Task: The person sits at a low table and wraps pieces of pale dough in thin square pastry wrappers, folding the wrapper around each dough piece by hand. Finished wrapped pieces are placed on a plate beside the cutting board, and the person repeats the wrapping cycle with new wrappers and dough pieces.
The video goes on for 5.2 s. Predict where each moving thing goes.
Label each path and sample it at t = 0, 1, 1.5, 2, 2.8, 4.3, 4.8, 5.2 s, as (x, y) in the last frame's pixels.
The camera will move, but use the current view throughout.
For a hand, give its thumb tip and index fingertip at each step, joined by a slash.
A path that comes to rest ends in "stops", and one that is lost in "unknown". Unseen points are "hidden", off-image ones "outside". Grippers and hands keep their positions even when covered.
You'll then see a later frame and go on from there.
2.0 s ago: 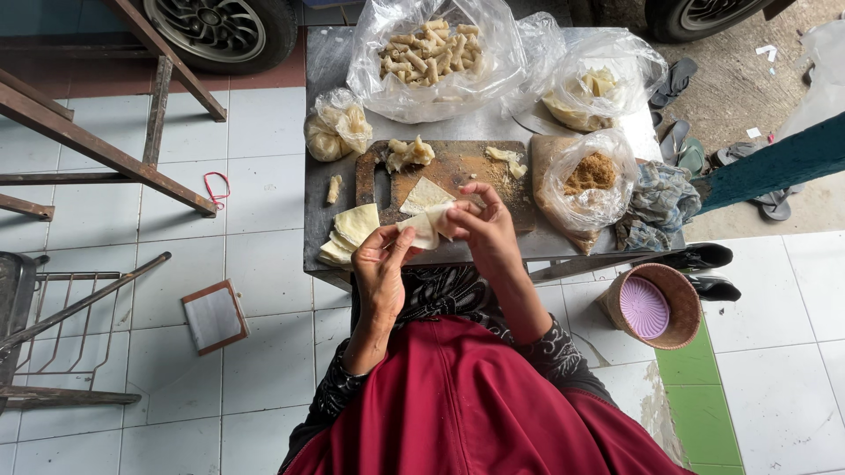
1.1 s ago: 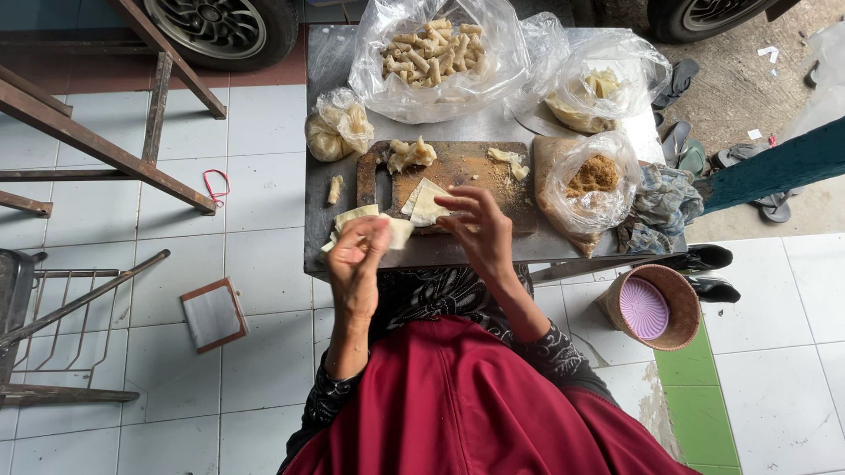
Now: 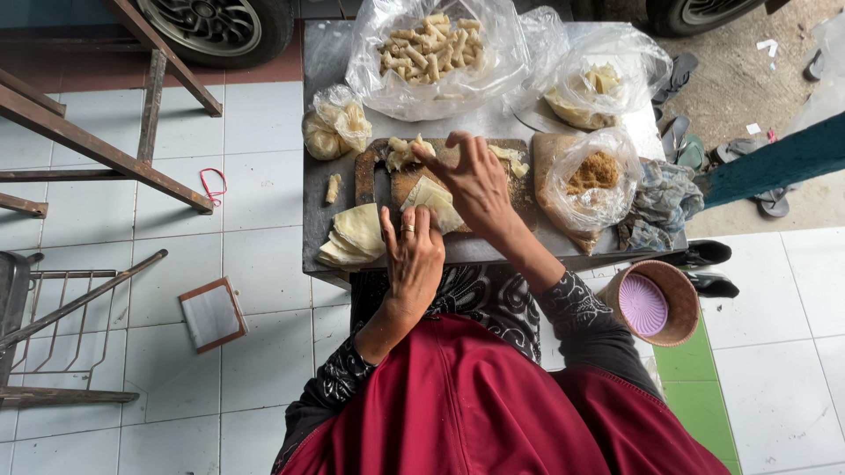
right hand: (457, 169)/(421, 146) (449, 151)/(403, 147) (427, 154)/(390, 152) (427, 158)/(400, 161) (486, 186)/(437, 177) (453, 166)/(419, 174) (464, 211)/(428, 193) (467, 189)/(434, 184)

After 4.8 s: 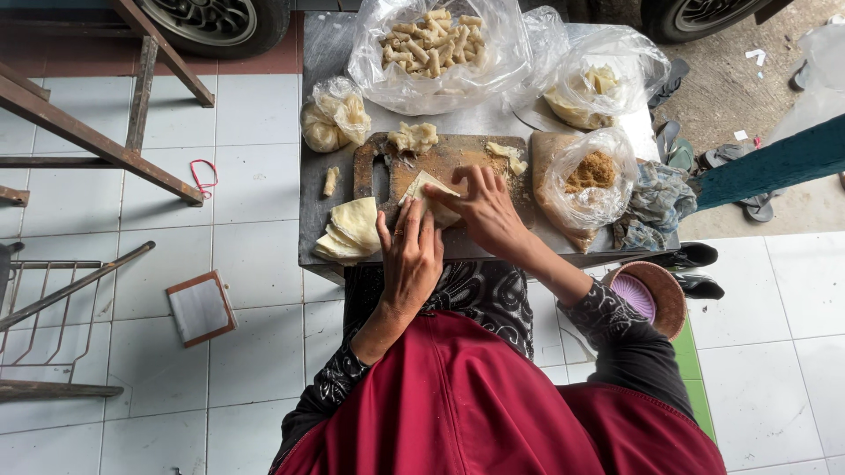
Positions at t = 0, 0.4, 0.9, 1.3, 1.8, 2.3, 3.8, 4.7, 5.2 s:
left hand: (436, 231)/(427, 210) (435, 229)/(427, 214) (433, 230)/(427, 213) (432, 231)/(427, 213) (435, 231)/(428, 213) (427, 216)/(427, 220) (413, 226)/(407, 226) (425, 219)/(426, 205) (431, 219)/(428, 206)
right hand: (462, 207)/(427, 188) (465, 185)/(433, 180) (457, 179)/(417, 168) (443, 182)/(423, 188) (478, 208)/(450, 183) (576, 167)/(582, 153) (443, 222)/(441, 210) (459, 210)/(473, 185) (456, 212)/(475, 183)

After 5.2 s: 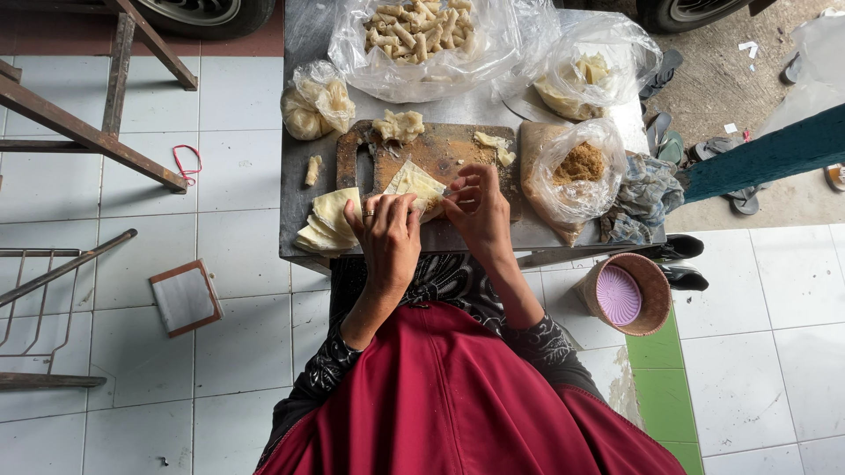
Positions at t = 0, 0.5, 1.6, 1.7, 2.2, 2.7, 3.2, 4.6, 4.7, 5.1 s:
left hand: (416, 210)/(413, 197) (412, 214)/(411, 211) (420, 210)/(412, 212) (420, 210)/(412, 211) (414, 220)/(413, 205) (415, 208)/(408, 211) (415, 211)/(409, 208) (416, 200)/(408, 197) (416, 202)/(408, 198) (412, 193)/(406, 192)
right hand: (442, 203)/(462, 174) (421, 211)/(435, 183) (439, 205)/(448, 180) (443, 209)/(438, 191) (434, 235)/(426, 201) (430, 205)/(436, 190) (431, 209)/(433, 194) (421, 203)/(426, 190) stops

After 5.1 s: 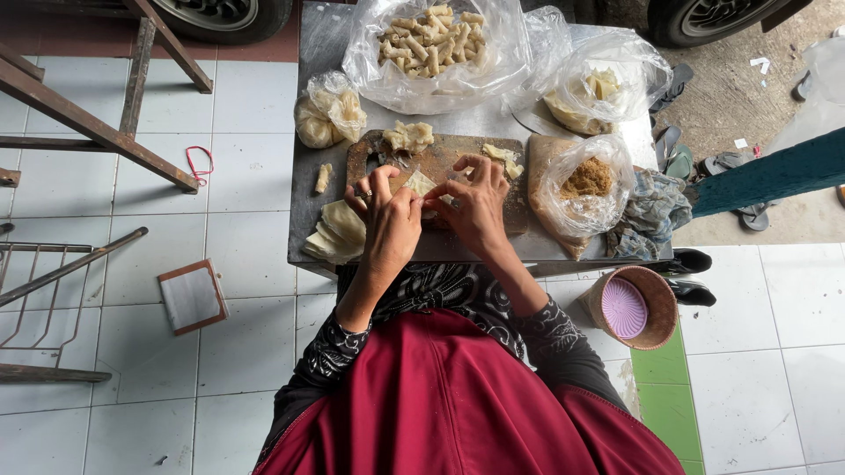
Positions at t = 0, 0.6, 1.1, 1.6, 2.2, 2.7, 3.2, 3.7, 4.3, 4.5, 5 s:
thin pale pastry wrapper: (420, 189) (419, 189) (424, 183) (424, 179) (438, 191) hidden hidden hidden hidden hidden hidden
left hand: (420, 202)/(414, 201) (414, 201)/(413, 188) (411, 212)/(401, 176) (411, 213)/(401, 181) (399, 212)/(393, 199) (410, 213)/(392, 209) (413, 216)/(398, 220) (408, 215)/(398, 219) (404, 216)/(396, 222) (406, 213)/(400, 220) (427, 212)/(423, 208)
right hand: (426, 208)/(432, 195) (427, 198)/(433, 189) (421, 171)/(440, 162) (431, 187)/(433, 179) (449, 193)/(440, 194) (520, 54)/(552, 13) (580, 174)/(590, 166) (599, 162)/(613, 159) (427, 211)/(423, 197) (442, 190)/(449, 176) (447, 199)/(457, 176)

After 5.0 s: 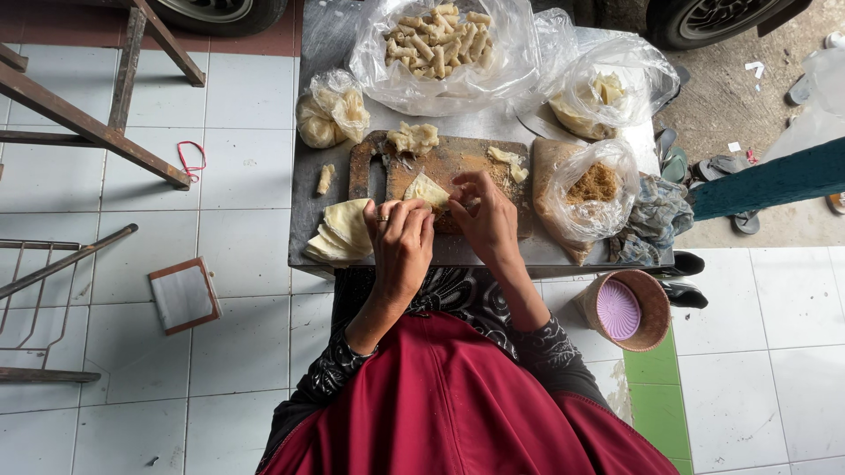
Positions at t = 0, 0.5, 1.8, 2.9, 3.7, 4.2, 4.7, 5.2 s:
left hand: (431, 217)/(428, 212) (427, 212)/(422, 200) (424, 219)/(418, 216) (423, 208)/(416, 205) (425, 208)/(415, 203) (418, 208)/(414, 201) (416, 196)/(410, 200) (420, 201)/(414, 199)
right hand: (451, 203)/(461, 179) (451, 201)/(466, 172) (432, 206)/(441, 179) (437, 204)/(433, 195) (433, 200)/(434, 191) (432, 201)/(435, 189) (427, 205)/(428, 186) (425, 197)/(430, 187)

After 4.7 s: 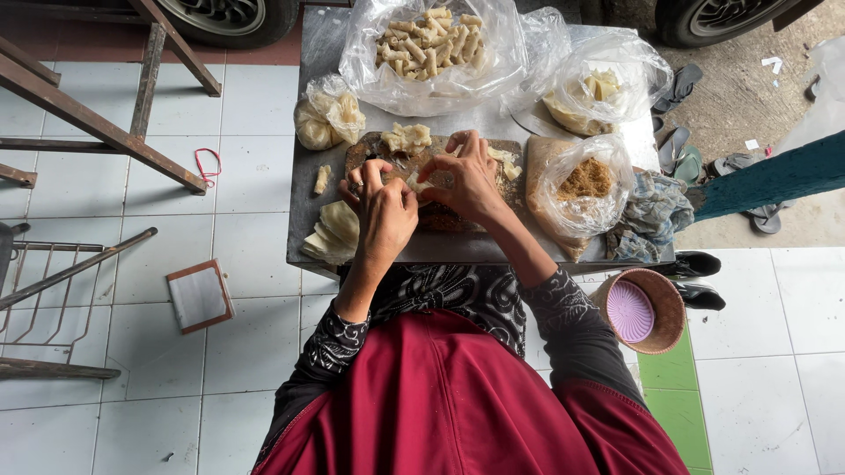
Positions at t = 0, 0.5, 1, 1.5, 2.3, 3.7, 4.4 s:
thin pale pastry wrapper: (417, 186) (414, 185) (415, 182) (423, 175) (422, 166) hidden hidden
left hand: (410, 192)/(405, 196) (414, 198)/(408, 195) (417, 194)/(409, 191) (396, 193)/(393, 183) (400, 209)/(383, 193) (404, 198)/(390, 181) (393, 200)/(389, 200)
right hand: (422, 201)/(423, 183) (420, 194)/(424, 184) (420, 195)/(423, 184) (419, 181)/(421, 172) (418, 177)/(419, 164) (582, 174)/(597, 166) (416, 200)/(413, 189)

